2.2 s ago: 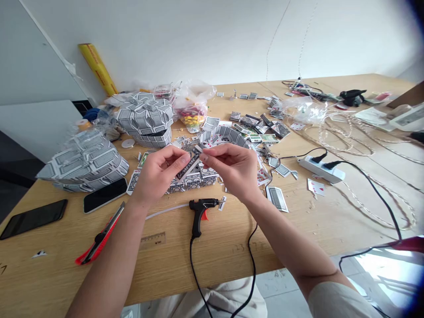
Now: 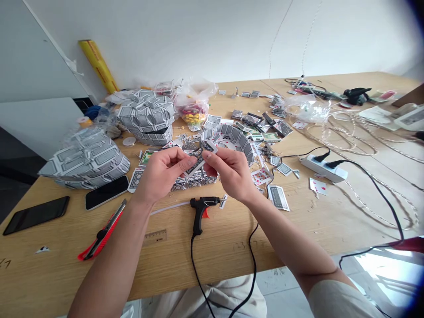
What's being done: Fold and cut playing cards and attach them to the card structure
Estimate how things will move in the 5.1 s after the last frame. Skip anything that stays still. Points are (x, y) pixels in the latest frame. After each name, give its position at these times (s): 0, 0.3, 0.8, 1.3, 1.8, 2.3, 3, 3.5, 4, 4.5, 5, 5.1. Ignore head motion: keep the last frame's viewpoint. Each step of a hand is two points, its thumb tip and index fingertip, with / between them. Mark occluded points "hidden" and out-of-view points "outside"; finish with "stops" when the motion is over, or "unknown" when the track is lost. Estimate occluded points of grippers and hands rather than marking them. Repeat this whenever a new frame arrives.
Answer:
diamonds playing card: (200, 159) (199, 157) (203, 155) (198, 158) (197, 156) (197, 155) (196, 153) (197, 152) (195, 159) (211, 252) (201, 262) (201, 262)
left hand: (203, 158)/(190, 168) (198, 154)/(182, 168) (198, 158)/(189, 167) (193, 157)/(187, 165) (201, 164)/(198, 153) (189, 151)/(190, 152) (196, 158)/(192, 147) (190, 153)/(191, 147) (192, 155)/(194, 158) (206, 246)/(198, 256) (196, 256)/(188, 267) (196, 257)/(190, 265)
right hand: (202, 152)/(209, 174) (201, 150)/(205, 171) (201, 150)/(204, 154) (196, 153)/(203, 156) (199, 151)/(203, 149) (195, 159)/(201, 146) (197, 164)/(196, 148) (196, 157)/(197, 144) (194, 160)/(194, 161) (216, 248)/(208, 252) (202, 256)/(208, 266) (204, 256)/(209, 265)

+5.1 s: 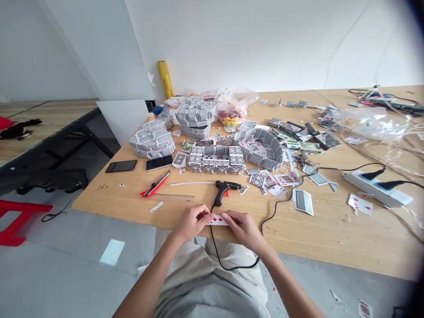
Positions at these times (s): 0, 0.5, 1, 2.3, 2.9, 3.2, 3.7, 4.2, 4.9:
diamonds playing card: (218, 220) (218, 213) (218, 220) (204, 199) (204, 207) (202, 210) (205, 206) (197, 214) (186, 213)
red utility knife: (155, 185) (155, 185) (155, 185) (166, 192) (178, 218) (183, 218) (185, 212) (176, 226) (166, 253)
left hand: (215, 214)/(208, 221) (214, 217)/(211, 208) (206, 215)/(214, 218) (169, 182)/(168, 188) (181, 200)/(186, 212) (186, 202)/(191, 213) (188, 201)/(191, 217) (179, 209)/(185, 220) (170, 227)/(173, 245)
right hand: (221, 213)/(223, 227) (221, 218)/(220, 209) (225, 223)/(220, 219) (200, 200)/(198, 200) (202, 206)/(197, 205) (200, 206)/(197, 206) (201, 206)/(197, 205) (201, 210)/(195, 209) (192, 212)/(186, 211)

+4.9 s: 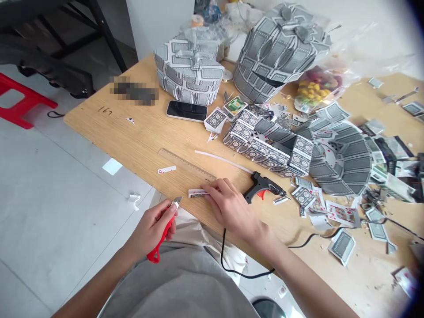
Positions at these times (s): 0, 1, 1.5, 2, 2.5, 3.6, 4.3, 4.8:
diamonds playing card: (199, 193) (200, 199) (201, 196) (199, 197) (197, 192) (187, 196) (186, 196) (181, 194)
red utility knife: (164, 231) (164, 234) (164, 234) (164, 235) (163, 230) (154, 226) (157, 231) (152, 226)
left hand: (177, 204)/(174, 221) (181, 210)/(176, 225) (180, 210)/(175, 222) (180, 210)/(176, 222) (178, 207)/(176, 218) (174, 203)/(164, 220) (174, 207)/(165, 224) (170, 202)/(162, 219)
right hand: (208, 196)/(200, 190) (203, 206)/(191, 201) (201, 216)/(190, 201) (202, 216)/(192, 204) (203, 212)/(193, 204) (194, 216)/(181, 202) stops

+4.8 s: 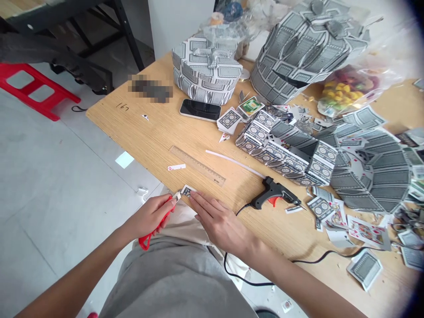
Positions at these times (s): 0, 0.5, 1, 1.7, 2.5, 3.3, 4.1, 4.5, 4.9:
red utility knife: (160, 220) (163, 223) (166, 225) (166, 225) (167, 227) (164, 225) (168, 227) (168, 226) (170, 229)
left hand: (178, 199)/(169, 214) (180, 201)/(171, 217) (181, 202)/(174, 219) (182, 202)/(174, 217) (182, 203)/(175, 219) (181, 204)/(173, 218) (186, 206)/(178, 221) (186, 207)/(176, 221) (188, 210)/(178, 225)

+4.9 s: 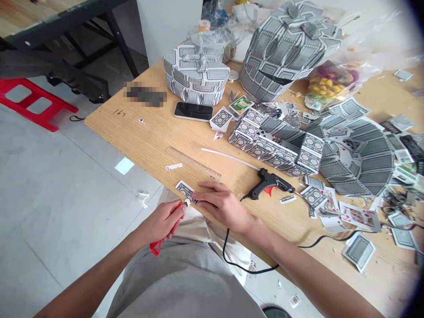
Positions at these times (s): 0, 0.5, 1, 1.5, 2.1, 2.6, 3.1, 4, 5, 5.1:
red utility knife: (170, 226) (172, 231) (174, 231) (171, 236) (160, 216) (152, 216) (156, 217) (154, 220) stops
left hand: (187, 207)/(178, 221) (189, 209)/(180, 225) (190, 211)/(181, 226) (190, 217)/(180, 232) (172, 199)/(168, 213) (167, 197)/(157, 214) (173, 199)/(164, 214) (171, 200)/(161, 216) (170, 200)/(158, 214) (169, 201)/(158, 215)
right hand: (199, 202)/(191, 198) (203, 200)/(190, 198) (206, 200)/(191, 199) (206, 201)/(192, 199) (221, 197)/(212, 191) (187, 206)/(178, 196) (190, 206)/(180, 198) stops

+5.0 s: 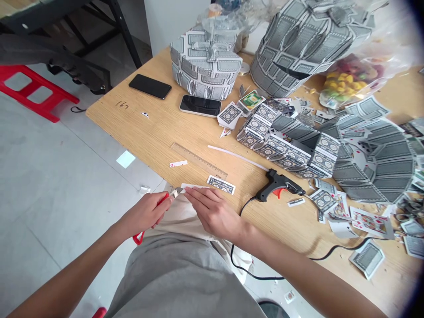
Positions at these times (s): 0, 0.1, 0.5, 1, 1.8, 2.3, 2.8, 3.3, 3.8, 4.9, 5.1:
left hand: (174, 198)/(162, 212) (173, 199)/(162, 212) (173, 198)/(162, 213) (174, 198)/(164, 214) (174, 199)/(165, 214) (175, 199)/(167, 215) stops

